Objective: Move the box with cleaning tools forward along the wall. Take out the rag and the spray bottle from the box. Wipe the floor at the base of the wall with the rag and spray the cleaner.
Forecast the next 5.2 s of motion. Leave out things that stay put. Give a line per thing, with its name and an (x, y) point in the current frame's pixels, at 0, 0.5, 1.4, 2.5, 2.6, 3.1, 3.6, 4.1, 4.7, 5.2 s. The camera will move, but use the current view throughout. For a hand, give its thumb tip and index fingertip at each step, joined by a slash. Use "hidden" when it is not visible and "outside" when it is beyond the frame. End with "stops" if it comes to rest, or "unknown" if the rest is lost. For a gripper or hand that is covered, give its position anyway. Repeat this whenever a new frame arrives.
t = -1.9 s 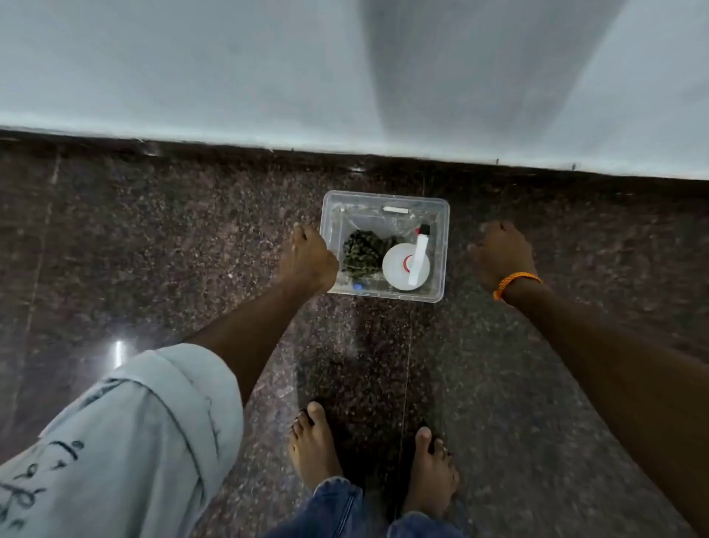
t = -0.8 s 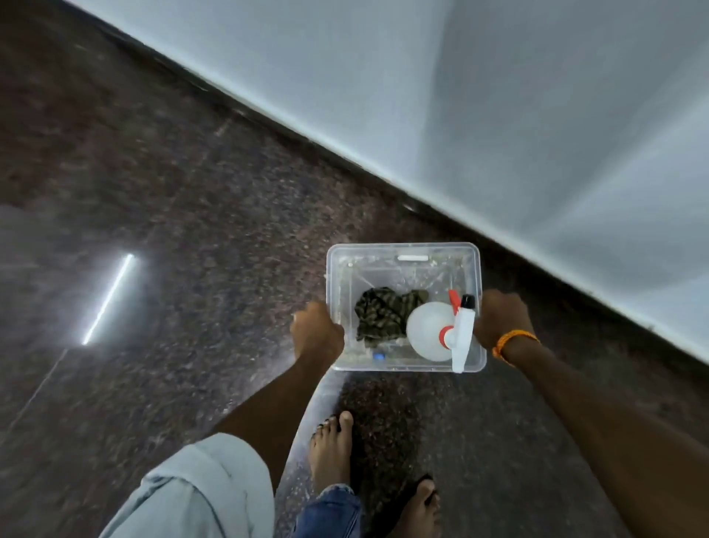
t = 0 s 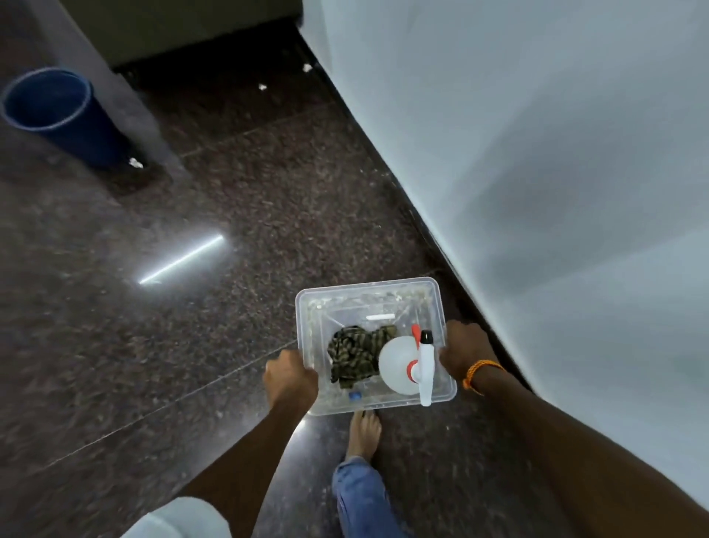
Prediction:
clear plastic box: (374, 346) (305, 237) (260, 188) (290, 218) stops
dark green checked rag: (356, 354) (289, 241) (250, 192) (288, 227) (288, 227) (286, 229) (292, 177) (360, 187) (386, 170) (381, 162)
white spray bottle with red trigger: (407, 365) (332, 248) (282, 193) (305, 218) (305, 218) (300, 218) (349, 207) (398, 235) (404, 241) (407, 241)
left hand: (306, 370)/(303, 367) (246, 264)/(241, 266) (215, 210)/(213, 212) (285, 239)/(280, 211) (290, 241)/(287, 213) (285, 234)/(284, 215) (293, 181)/(289, 182) (359, 192)/(354, 191) (390, 173)/(377, 168) (385, 169)/(377, 162)
right hand: (443, 348)/(447, 344) (362, 226)/(369, 224) (307, 181)/(312, 180) (313, 224)/(313, 192) (306, 227)/(309, 188) (290, 210)/(295, 191) (335, 185)/(341, 182) (387, 212)/(395, 212) (401, 216)/(403, 218) (403, 216)/(404, 217)

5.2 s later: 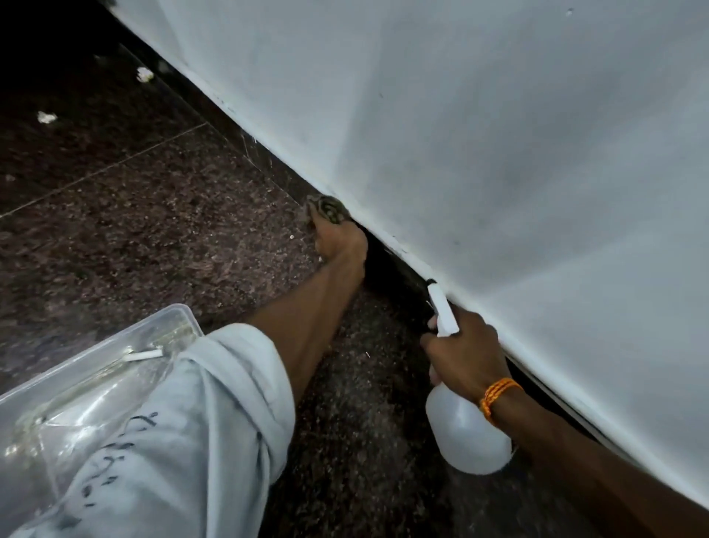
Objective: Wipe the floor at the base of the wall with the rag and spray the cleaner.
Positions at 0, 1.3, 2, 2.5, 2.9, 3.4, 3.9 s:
dark green checked rag: (328, 210) (416, 296) (418, 294) (465, 362) (501, 373) (551, 422) (553, 410)
white spray bottle with red trigger: (463, 399) (520, 448) (570, 486) outside outside outside outside
left hand: (341, 222)/(319, 212) (426, 302)/(409, 303) (431, 303)/(411, 305) (471, 371)/(453, 367) (517, 384)/(484, 379) (562, 430)/(528, 423) (557, 416)/(529, 407)
right hand: (430, 335)/(430, 333) (480, 387)/(481, 386) (530, 416)/(527, 407) (548, 465)/(577, 476) (617, 518)/(645, 532) outside outside

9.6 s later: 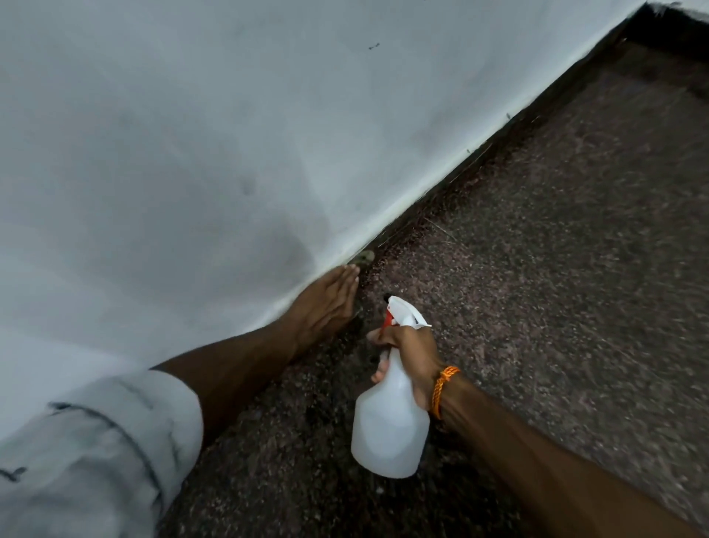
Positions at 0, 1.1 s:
dark green checked rag: (361, 262) (379, 250)
white spray bottle with red trigger: (393, 405) (411, 361)
left hand: (353, 305)/(367, 277) (367, 281)/(370, 264)
right hand: (376, 342)/(372, 335) (401, 299)/(393, 300)

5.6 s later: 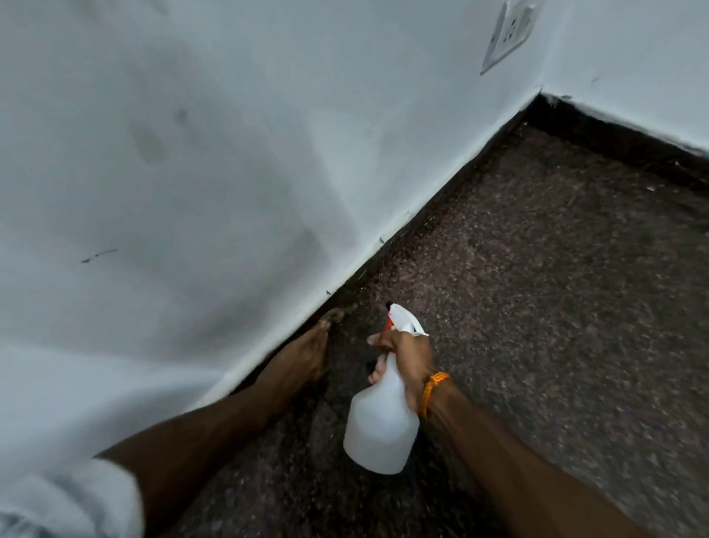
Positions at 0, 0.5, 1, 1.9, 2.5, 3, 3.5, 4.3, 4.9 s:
dark green checked rag: hidden hidden (373, 273) (407, 231) hidden hidden (434, 211) (433, 214) (471, 168)
white spray bottle with red trigger: (384, 406) (411, 380) (420, 379) (473, 318) (476, 296) (485, 297) (487, 287) (505, 262) (512, 261)
right hand: (373, 343)/(374, 334) (400, 320)/(393, 318) (403, 318)/(398, 318) (455, 262)/(447, 250) (450, 248)/(448, 229) (464, 246)/(458, 248) (466, 239)/(459, 242) (488, 215)/(481, 213) (498, 212)/(490, 210)

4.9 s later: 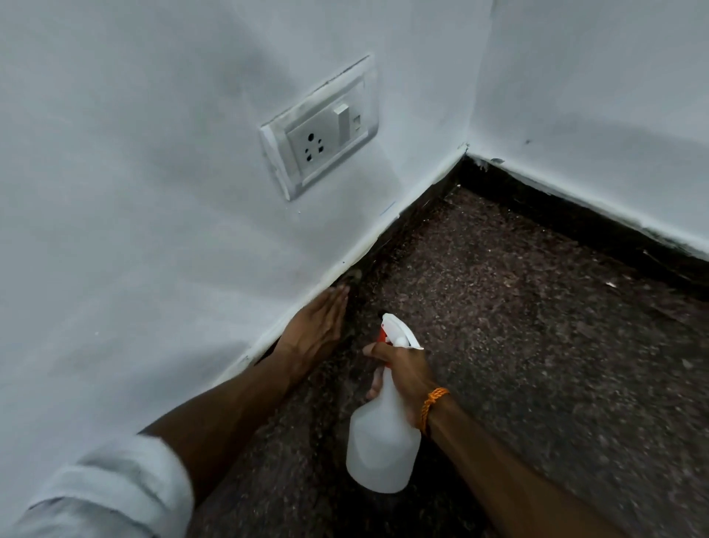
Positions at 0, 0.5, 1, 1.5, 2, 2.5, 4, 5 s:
dark green checked rag: (350, 278) (353, 292) (360, 272) (389, 252) (395, 238) (430, 205) (468, 161) (472, 175)
white spray bottle with red trigger: (385, 422) (412, 370) (439, 360) (449, 338) (469, 316) (465, 323) (490, 280) (531, 284)
left hand: (341, 326)/(356, 295) (344, 306)/(342, 292) (344, 303)/(363, 286) (373, 277)/(391, 260) (382, 266)/(391, 242) (427, 236)/(433, 210) (460, 193)/(465, 172) (475, 167)/(466, 180)
right hand: (367, 353)/(376, 333) (395, 309)/(395, 300) (408, 298)/(405, 267) (441, 278)/(451, 262) (459, 256)/(466, 241) (455, 263)/(465, 255) (479, 226)/(479, 219) (527, 235)/(529, 239)

